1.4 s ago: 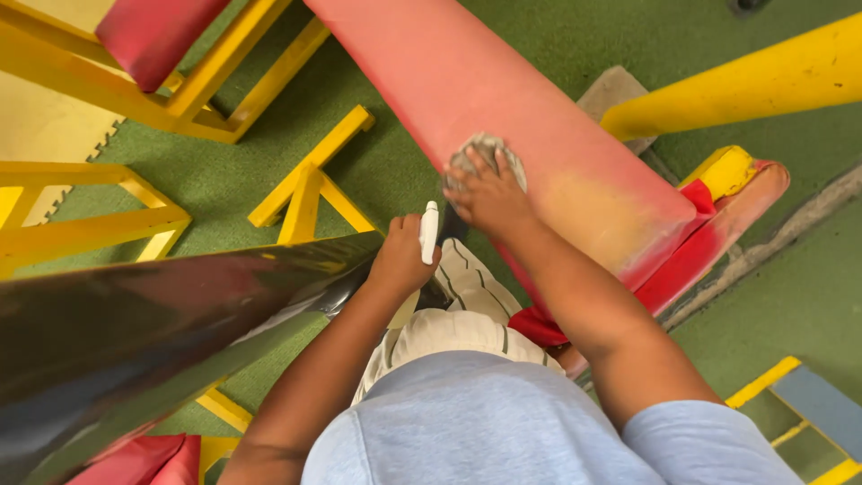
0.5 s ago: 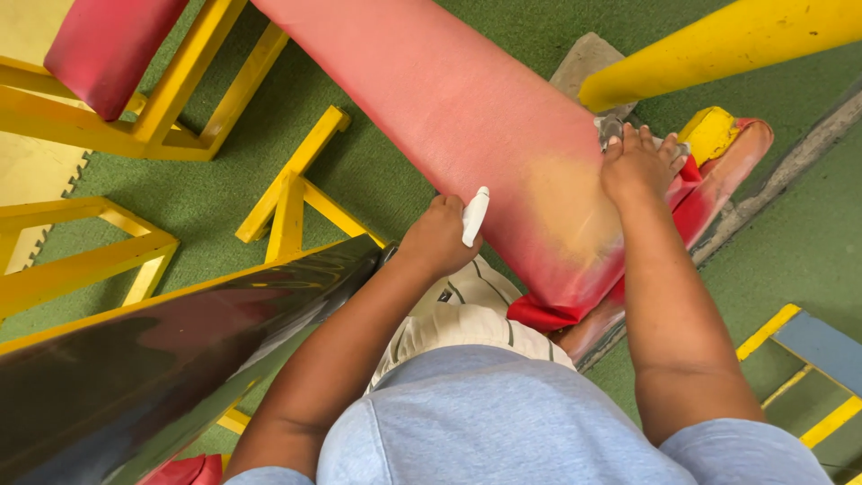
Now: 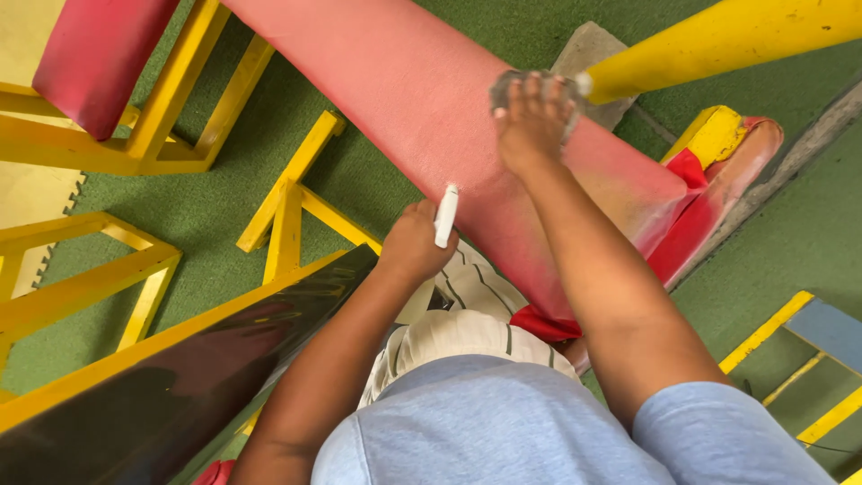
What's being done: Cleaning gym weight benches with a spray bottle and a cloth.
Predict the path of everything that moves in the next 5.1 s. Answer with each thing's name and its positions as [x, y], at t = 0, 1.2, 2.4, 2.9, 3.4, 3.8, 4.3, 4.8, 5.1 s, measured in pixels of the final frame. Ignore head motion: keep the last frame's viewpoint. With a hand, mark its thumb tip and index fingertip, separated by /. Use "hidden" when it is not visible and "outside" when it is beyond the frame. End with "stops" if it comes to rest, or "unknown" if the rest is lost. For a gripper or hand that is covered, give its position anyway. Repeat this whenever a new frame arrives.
white spray bottle: [444, 222] [426, 218] [386, 255] [463, 276] [489, 349] [475, 413] outside outside outside
grey and white cleaning cloth: [536, 94] [578, 117] [429, 142] [560, 239] [603, 341] [582, 390] [490, 419] [366, 410] [244, 426]
left hand: [451, 233]/[434, 217] [432, 224]/[421, 195] [395, 263]/[380, 230] [465, 292]/[461, 252] [487, 374]/[499, 333] [479, 437]/[490, 391] outside/[346, 475] outside outside
right hand: [508, 112]/[525, 81] [569, 126]/[589, 107] [423, 197]/[418, 185] [551, 286]/[533, 270] [660, 349]/[621, 302] [591, 402]/[588, 358] [495, 425]/[482, 389] [362, 414]/[347, 381] [234, 436]/[225, 396]

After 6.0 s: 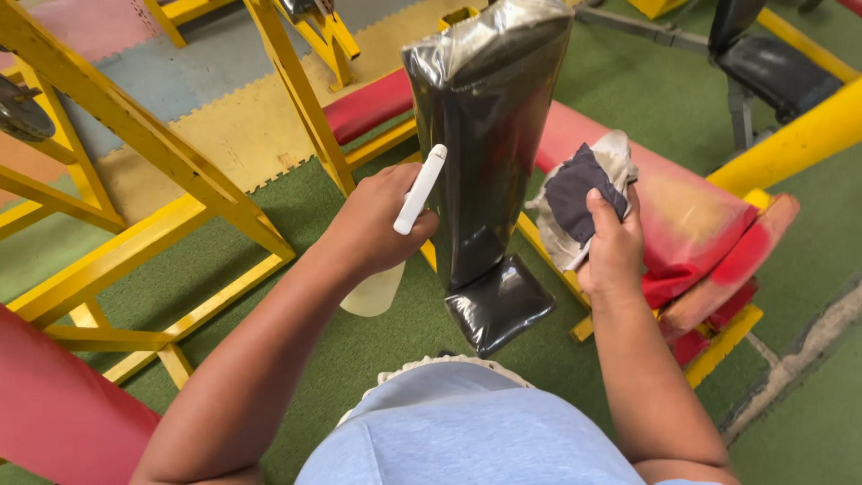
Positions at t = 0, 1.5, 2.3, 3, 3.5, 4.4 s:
white spray bottle: [416, 198] [396, 36] [439, 41] [426, 75] [367, 69] [381, 59]
grey and white cleaning cloth: [583, 197] outside [578, 86] outside [474, 57] [488, 43]
left hand: [427, 218]/[420, 198] [395, 61]/[404, 44] [433, 65]/[432, 55] [426, 103]/[436, 71] [372, 96]/[393, 59] [386, 86]/[407, 31]
right hand: [592, 191]/[599, 167] outside [625, 81]/[597, 73] outside [446, 103]/[436, 64] [461, 95]/[493, 55]

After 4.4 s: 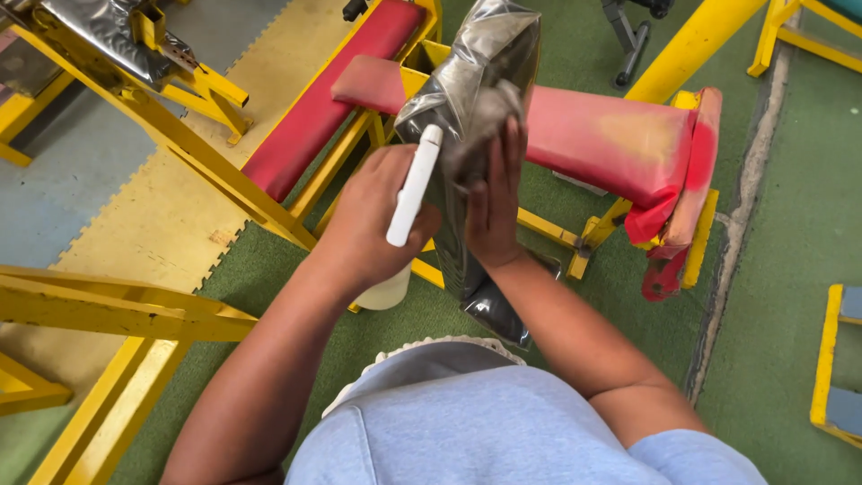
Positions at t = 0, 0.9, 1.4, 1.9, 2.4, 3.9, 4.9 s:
white spray bottle: [411, 195] [435, 207] [434, 200] [438, 218] [442, 213] [407, 240] [427, 253]
grey and white cleaning cloth: [488, 124] [531, 46] [504, 208] [452, 102] [461, 49] [449, 127] [520, 80]
left hand: [426, 219]/[428, 160] [446, 225]/[441, 190] [446, 216]/[441, 175] [448, 235]/[446, 184] [449, 229]/[450, 190] [424, 255]/[423, 202] [432, 268]/[425, 218]
right hand: [479, 182]/[496, 132] [548, 45]/[544, 14] [520, 163]/[492, 159] [453, 121]/[432, 111] [472, 27]/[468, 22] [446, 163]/[438, 129] [526, 89]/[525, 68]

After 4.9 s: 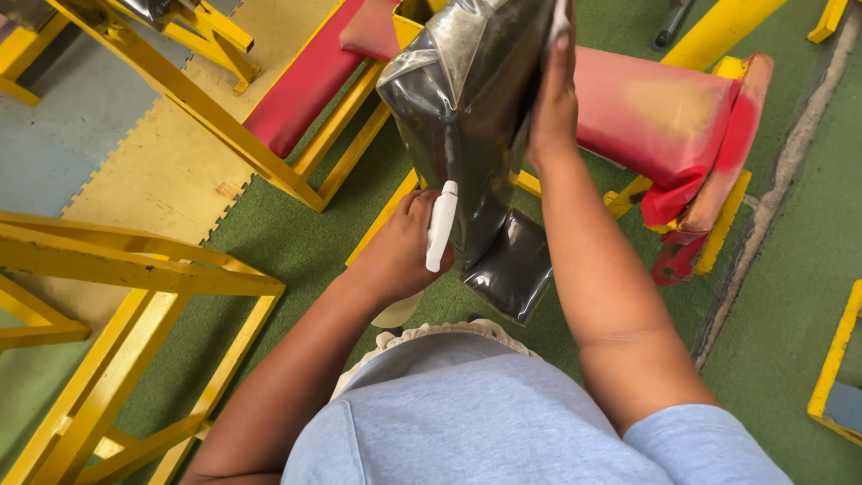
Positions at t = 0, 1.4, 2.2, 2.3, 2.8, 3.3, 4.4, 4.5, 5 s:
white spray bottle: [440, 232] [408, 216] [405, 258] [413, 259] [448, 258] [465, 262] [441, 224] [428, 221] [432, 223]
grey and white cleaning cloth: [556, 30] [476, 128] [464, 196] [473, 174] [490, 248] [529, 252] [507, 148] [520, 96] [562, 54]
left hand: [445, 248]/[439, 193] [420, 241]/[420, 203] [411, 281]/[414, 256] [418, 281]/[423, 253] [453, 276]/[450, 249] [465, 279]/[448, 257] [449, 240]/[447, 199] stops
right hand: [563, 43]/[563, 14] [462, 168]/[431, 132] [474, 219]/[441, 203] [474, 196]/[463, 179] [508, 218]/[494, 216] [547, 237]/[531, 233] [508, 140]/[513, 118] [519, 113]/[527, 77] [570, 64]/[539, 56]

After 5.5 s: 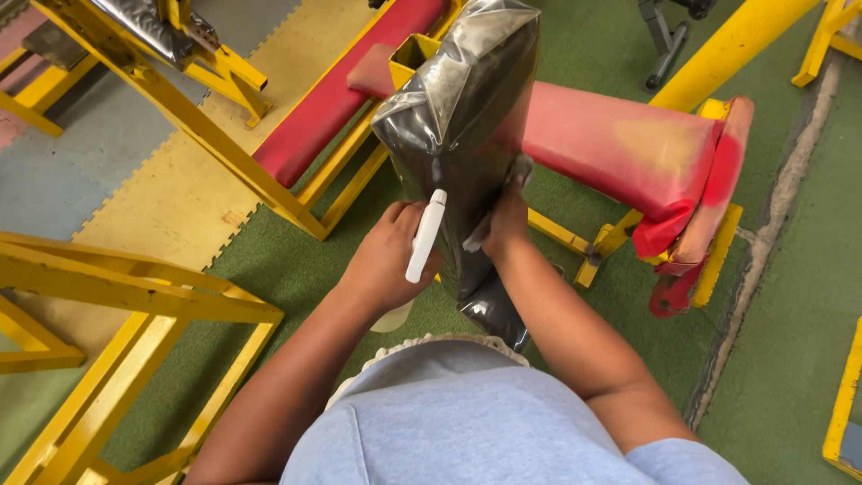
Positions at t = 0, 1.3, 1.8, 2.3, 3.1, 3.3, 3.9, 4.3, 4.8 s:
white spray bottle: [424, 241] [401, 244] [403, 239] [381, 249] [396, 251] [393, 251] [395, 255] [399, 261] [403, 265]
grey and white cleaning cloth: [501, 197] [495, 214] [478, 98] [547, 36] [459, 91] [483, 116] [494, 242] [486, 152] [527, 240]
left hand: [432, 257]/[434, 211] [408, 262]/[413, 217] [410, 258]/[416, 214] [390, 264]/[395, 224] [401, 267]/[413, 228] [397, 266]/[409, 227] [400, 271]/[409, 230] [404, 276]/[414, 236] [408, 280]/[419, 239]
right hand: [516, 173]/[489, 169] [515, 194]/[488, 181] [491, 126]/[514, 78] [568, 27]/[574, 40] [469, 111]/[483, 78] [476, 160]/[476, 114] [489, 267]/[465, 243] [495, 179]/[468, 154] [508, 248]/[536, 236]

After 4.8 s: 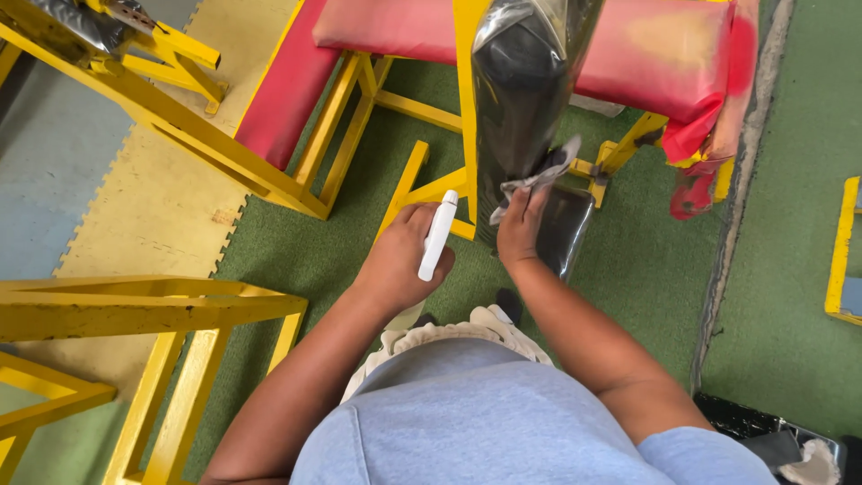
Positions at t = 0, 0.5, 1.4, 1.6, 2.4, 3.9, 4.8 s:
white spray bottle: [436, 241] [457, 246] [478, 242] [477, 244] [469, 247] [508, 286] [500, 265]
grey and white cleaning cloth: [539, 176] [552, 104] [524, 140] [539, 59] [479, 223] [635, 234] [512, 242]
left hand: [446, 255]/[445, 210] [468, 257]/[467, 213] [486, 248]/[489, 208] [486, 248]/[489, 210] [478, 252]/[479, 212] [509, 303]/[497, 282] [509, 264]/[503, 231]
right hand: [523, 190]/[546, 170] [565, 103]/[542, 87] [534, 123]/[502, 125] [550, 76]/[530, 59] [503, 197]/[479, 196] [664, 221]/[648, 212] [516, 272]/[500, 249]

